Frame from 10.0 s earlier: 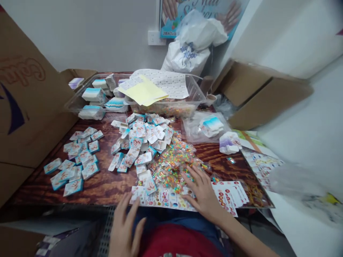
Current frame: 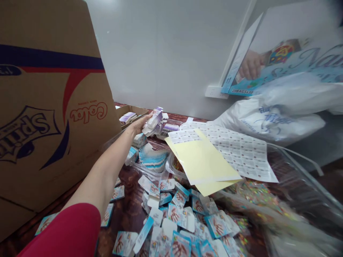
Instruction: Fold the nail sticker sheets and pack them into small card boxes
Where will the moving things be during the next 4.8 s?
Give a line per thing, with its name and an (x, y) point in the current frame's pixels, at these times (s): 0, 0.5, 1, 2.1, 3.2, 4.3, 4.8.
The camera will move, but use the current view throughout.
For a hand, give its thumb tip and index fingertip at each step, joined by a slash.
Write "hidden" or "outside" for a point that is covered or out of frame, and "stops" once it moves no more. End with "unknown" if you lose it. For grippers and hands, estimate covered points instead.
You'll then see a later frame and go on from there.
stack of flat purple card boxes: (154, 123) (170, 154) hidden hidden hidden hidden hidden
left hand: (153, 113)/(158, 119) (155, 137)/(172, 139) unknown

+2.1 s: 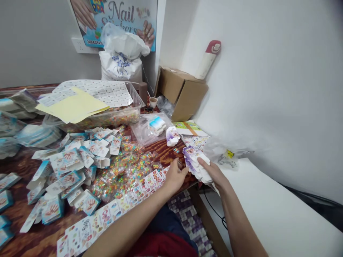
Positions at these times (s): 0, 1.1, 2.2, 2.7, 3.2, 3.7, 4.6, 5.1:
stack of flat purple card boxes: (197, 163) (202, 162) (202, 160) (200, 163) (197, 163) (192, 163) (190, 163) (188, 163)
right hand: (196, 159)/(195, 162) (215, 164)/(204, 158) (217, 166)/(208, 159) (215, 162)/(209, 157) (212, 163)/(208, 158) (198, 165)/(198, 158) (196, 169)/(190, 149) (193, 169)/(186, 148)

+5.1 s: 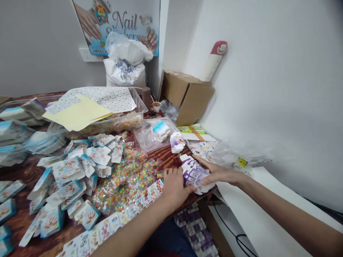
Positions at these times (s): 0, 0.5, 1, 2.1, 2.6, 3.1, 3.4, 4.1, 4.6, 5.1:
stack of flat purple card boxes: (195, 173) (191, 174) (190, 163) hidden (191, 165) (191, 165) (192, 164) (196, 167) (192, 167) (194, 165)
left hand: (196, 189)/(184, 170) (196, 188)/(184, 172) (188, 186)/(181, 168) outside/(77, 247) outside/(78, 243) (84, 249)/(86, 237) (79, 250)/(82, 236) (106, 225)/(112, 217) (76, 216)/(62, 204) (77, 205)/(59, 193)
right hand: (201, 181)/(193, 155) (195, 188)/(183, 162) (195, 178)/(181, 155) unknown

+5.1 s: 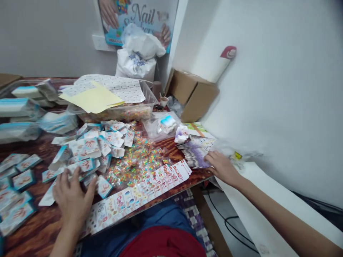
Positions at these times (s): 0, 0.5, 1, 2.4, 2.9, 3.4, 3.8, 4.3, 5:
nail sticker sheet with blue ovals: (129, 198) (129, 198) (129, 198) (129, 198) (129, 198) (129, 198) (129, 198) (129, 198) (110, 198)
left hand: (95, 176)/(80, 164) (95, 178)/(82, 165) (176, 158)/(172, 145) (199, 153)/(184, 143) (175, 182)/(175, 173) (80, 236)/(85, 227) (113, 208)/(118, 200) (121, 214)/(119, 199) (103, 214)/(101, 198)
right hand: (209, 164)/(205, 163) (211, 164)/(210, 165) (200, 157)/(201, 144) (203, 158)/(202, 145) (203, 165)/(207, 149) unknown

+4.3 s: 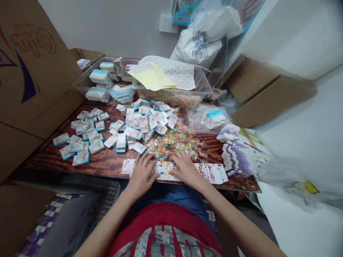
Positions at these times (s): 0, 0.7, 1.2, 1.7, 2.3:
nail sticker sheet with blue ovals: (160, 170) (158, 155) (169, 179) (165, 189) (164, 176)
left hand: (157, 173)/(158, 162) (157, 161)/(158, 150) (144, 188)/(162, 183) (159, 173)/(157, 185) (165, 171)/(167, 182)
right hand: (170, 169)/(170, 165) (169, 153)/(171, 158) (173, 177)/(164, 178) (159, 173)/(163, 183) (188, 159)/(185, 163)

